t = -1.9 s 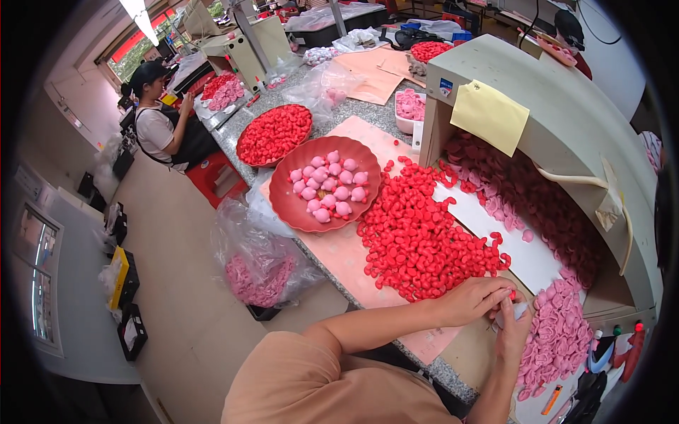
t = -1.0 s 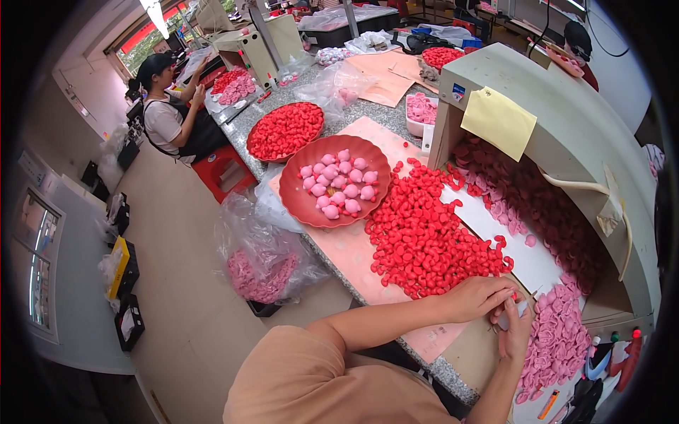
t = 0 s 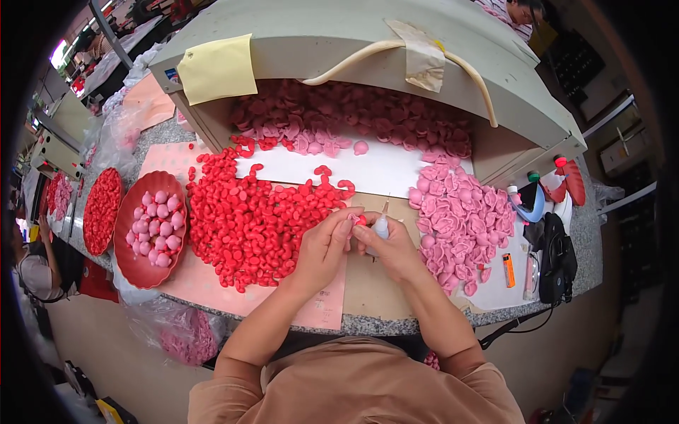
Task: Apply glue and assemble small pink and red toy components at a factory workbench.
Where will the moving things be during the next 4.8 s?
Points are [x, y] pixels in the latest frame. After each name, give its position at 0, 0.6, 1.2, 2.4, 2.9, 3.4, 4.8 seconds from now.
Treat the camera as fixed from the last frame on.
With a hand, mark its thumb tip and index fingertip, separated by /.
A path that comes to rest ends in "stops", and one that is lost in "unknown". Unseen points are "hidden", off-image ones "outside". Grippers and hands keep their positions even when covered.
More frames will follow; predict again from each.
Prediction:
pink toy shell with red piece: [358, 220] [352, 215] [361, 225] [356, 223] [349, 220] [326, 213] [353, 222]
left hand: [347, 223]/[357, 213] [343, 216]/[355, 207] [349, 223]/[361, 215] [346, 221]/[353, 214] [339, 211]/[352, 208] [323, 210]/[344, 201] [340, 217]/[354, 215]

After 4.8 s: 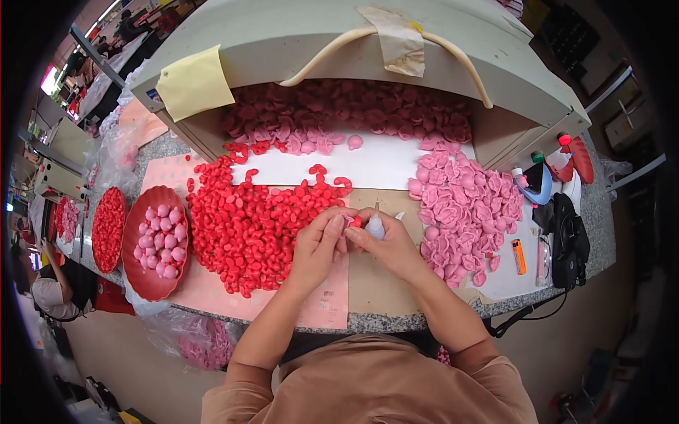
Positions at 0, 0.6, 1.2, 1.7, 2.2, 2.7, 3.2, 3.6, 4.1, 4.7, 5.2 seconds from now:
small translucent glue bottle: [376, 228] [379, 225] [369, 241] [387, 217] [409, 196] [400, 208] [396, 210] [394, 211] stops
pink toy shell with red piece: [352, 222] [350, 218] [340, 209] [332, 203] [337, 211] [342, 218] stops
left hand: [338, 218]/[353, 214] [338, 215]/[351, 202] [343, 222]/[335, 188] [315, 200]/[331, 185] [319, 203]/[344, 198] [323, 206]/[346, 203] [327, 206]/[350, 205] stops
right hand: [351, 231]/[348, 226] [362, 220]/[353, 212] [363, 218]/[344, 228] [370, 221]/[374, 209] [407, 195]/[405, 189] [389, 211]/[397, 206] [384, 213]/[393, 207] [381, 215]/[393, 208] [378, 218]/[393, 208] stops

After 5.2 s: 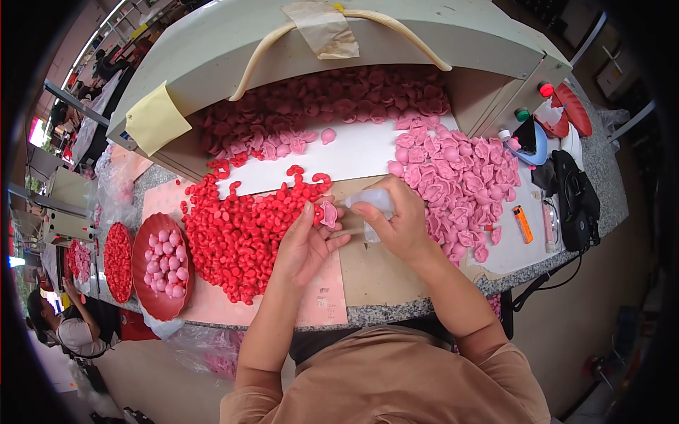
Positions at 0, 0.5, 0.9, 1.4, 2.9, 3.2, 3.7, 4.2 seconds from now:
pink toy shell with red piece: [326, 214] [321, 211] [322, 204] [320, 200] stops
left hand: [304, 204]/[331, 201] [302, 204]/[324, 194] [304, 205]/[320, 188] [306, 207]/[315, 185] stops

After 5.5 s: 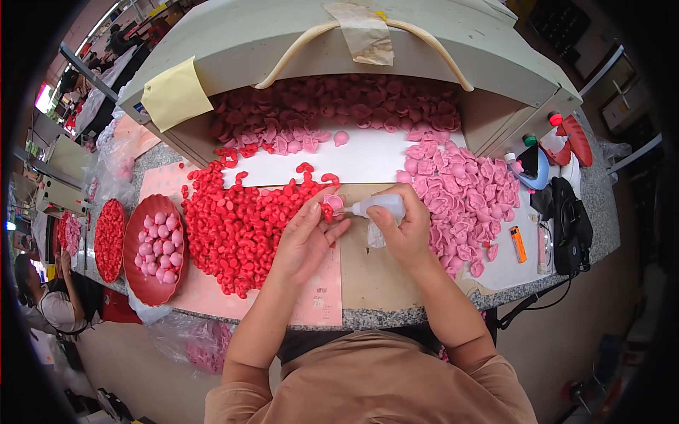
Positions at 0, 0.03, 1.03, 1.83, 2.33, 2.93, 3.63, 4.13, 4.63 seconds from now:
small translucent glue bottle: [379, 207] [381, 206] [372, 150] [390, 196] [372, 219] [361, 225] [389, 223] [388, 219] [377, 225]
pink toy shell with red piece: [331, 206] [331, 206] [256, 184] [259, 186] [282, 182] [290, 183] [322, 200] [330, 203] [337, 208]
pink toy half shell: [403, 176] [403, 176] hidden [375, 193] [356, 219] [348, 218] [372, 200] [367, 199] [348, 208]
left hand: [315, 204]/[331, 188] [314, 204]/[331, 188] [232, 192]/[254, 170] [237, 190]/[257, 172] [259, 188]/[278, 171] [271, 189]/[286, 177] [301, 201]/[319, 193] [312, 203]/[328, 196] [323, 206]/[339, 193]
right hand: [369, 209]/[379, 202] [371, 208]/[381, 201] [353, 150]/[361, 143] [377, 203]/[383, 191] [357, 227]/[358, 214] [354, 231]/[352, 213] [385, 202]/[362, 189] [377, 201]/[359, 188] [352, 222]/[346, 197]

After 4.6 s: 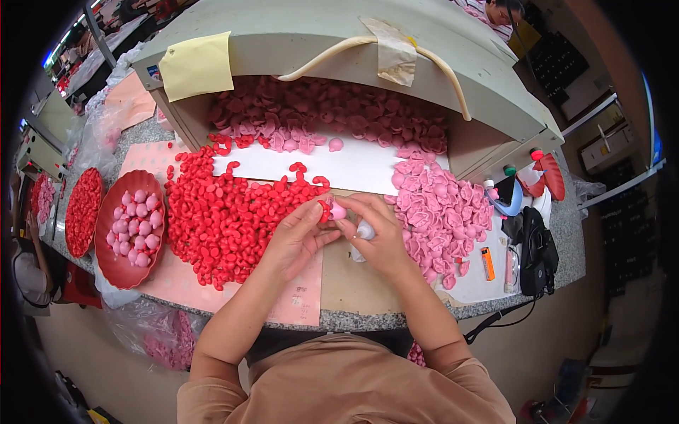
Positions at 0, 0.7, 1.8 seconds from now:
pink toy shell with red piece: [327, 210] [326, 214] [331, 228]
pink toy half shell: [338, 211] [336, 214] [338, 229]
left hand: [314, 206]/[329, 195] [320, 211]/[332, 198] [331, 240]/[332, 223]
right hand: [341, 225]/[340, 199] [340, 228]/[339, 203] [337, 240]/[339, 214]

